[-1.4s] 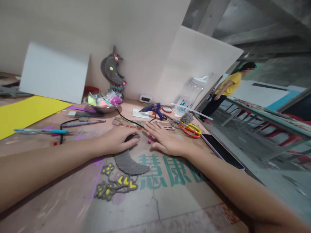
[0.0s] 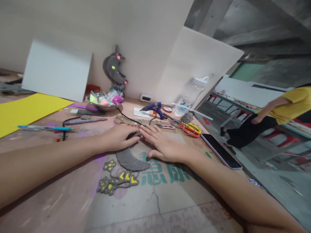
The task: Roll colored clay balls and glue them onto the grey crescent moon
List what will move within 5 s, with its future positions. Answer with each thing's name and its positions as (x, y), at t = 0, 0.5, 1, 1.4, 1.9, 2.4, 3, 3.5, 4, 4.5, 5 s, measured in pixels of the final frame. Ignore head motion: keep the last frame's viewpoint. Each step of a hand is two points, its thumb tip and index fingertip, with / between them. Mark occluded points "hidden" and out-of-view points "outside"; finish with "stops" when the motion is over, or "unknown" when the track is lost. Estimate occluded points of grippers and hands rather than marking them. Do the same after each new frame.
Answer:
yellow-green clay ball: (165, 142) (165, 142) (165, 142) (165, 142) (165, 142) (165, 142) (165, 142) (165, 142) (164, 131) hidden hidden
pink clay ball: (148, 135) (148, 135) (148, 135) (148, 135) (148, 135) (148, 135) (148, 135) (148, 135) (148, 135) (148, 135) (160, 134)
right hand: (148, 157)/(141, 130) (146, 161)/(138, 134) (146, 160)/(139, 132) (148, 163)/(140, 135) (147, 164)/(139, 135) (146, 164)/(139, 134) (147, 153)/(143, 128) (164, 145)/(161, 139) (164, 133)/(162, 131) (155, 136)/(148, 131) (156, 138)/(157, 137)

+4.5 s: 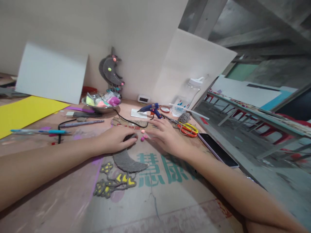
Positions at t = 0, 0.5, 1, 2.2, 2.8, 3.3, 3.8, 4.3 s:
pink clay ball: (145, 136) (158, 135) (160, 146) hidden hidden hidden hidden hidden
right hand: (153, 137)/(146, 132) (154, 138)/(154, 138) (159, 149)/(159, 141) (148, 166)/(139, 137) (145, 165)/(136, 134) (144, 164)/(136, 133) (145, 169)/(134, 138) (153, 152)/(144, 128)

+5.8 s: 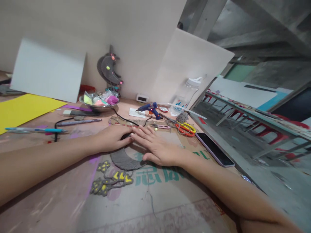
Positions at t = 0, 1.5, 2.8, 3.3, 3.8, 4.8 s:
grey crescent moon with dangling charms: (122, 161) (122, 161) (122, 161) (122, 161) (122, 161) (125, 156)
pink clay ball: hidden hidden (156, 135) (157, 131) (157, 127) (157, 127)
purple clay ball: (140, 138) (140, 138) (140, 138) (148, 137) hidden hidden
right hand: (141, 158)/(133, 133) (155, 150)/(146, 128) (153, 136)/(148, 130) (148, 138)/(147, 137) (152, 139)/(147, 125) (147, 163)/(139, 134)

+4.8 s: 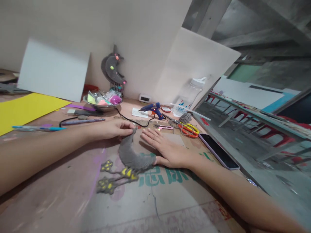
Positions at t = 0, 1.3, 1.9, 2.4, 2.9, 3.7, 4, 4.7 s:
grey crescent moon with dangling charms: (128, 156) (118, 159) stops
purple clay ball: hidden hidden hidden hidden (164, 145) hidden hidden (163, 129)
peach clay ball: (143, 131) (143, 131) (143, 131) (143, 131) (143, 131) (143, 131) (141, 130) (160, 145)
right hand: (150, 163)/(142, 134) (153, 156)/(146, 132) (154, 164)/(144, 137) (159, 138)/(152, 122) (165, 148)/(164, 145) (161, 133)/(157, 128) (145, 134)/(141, 130) (162, 146)/(160, 144)

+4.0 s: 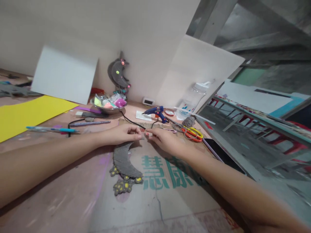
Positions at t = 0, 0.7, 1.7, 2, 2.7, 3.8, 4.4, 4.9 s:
peach clay ball: (147, 134) (165, 149) hidden hidden hidden hidden hidden hidden
right hand: (150, 138)/(146, 134) (167, 150)/(165, 148) (150, 166)/(142, 139) (158, 163)/(150, 139) (151, 169)/(143, 141) (150, 163)/(143, 139) stops

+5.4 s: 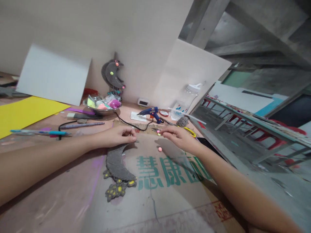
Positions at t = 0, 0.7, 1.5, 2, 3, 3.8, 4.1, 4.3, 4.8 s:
grey crescent moon with dangling charms: (116, 165) (123, 153) (128, 152) stops
peach clay ball: (160, 149) (164, 135) (164, 134) (164, 134) (164, 134) (163, 135) (163, 135) (163, 135) (146, 128)
blue hot glue gun: (152, 111) (152, 111) (152, 111) (152, 111) (181, 112) (177, 119) (176, 119) stops
left hand: (137, 139)/(134, 141) (134, 128)/(133, 129) (130, 132)/(135, 132) (131, 136)/(136, 137) (140, 137)/(141, 138) (164, 135)/(162, 137) (162, 135)/(164, 137) (162, 135)/(164, 138) (135, 118)/(135, 118)
right hand: (164, 134)/(158, 135) (164, 137)/(162, 135) (168, 131)/(167, 129) (168, 123)/(166, 118) (173, 116)/(172, 118) (173, 122)/(171, 124) (172, 122)/(171, 123) stops

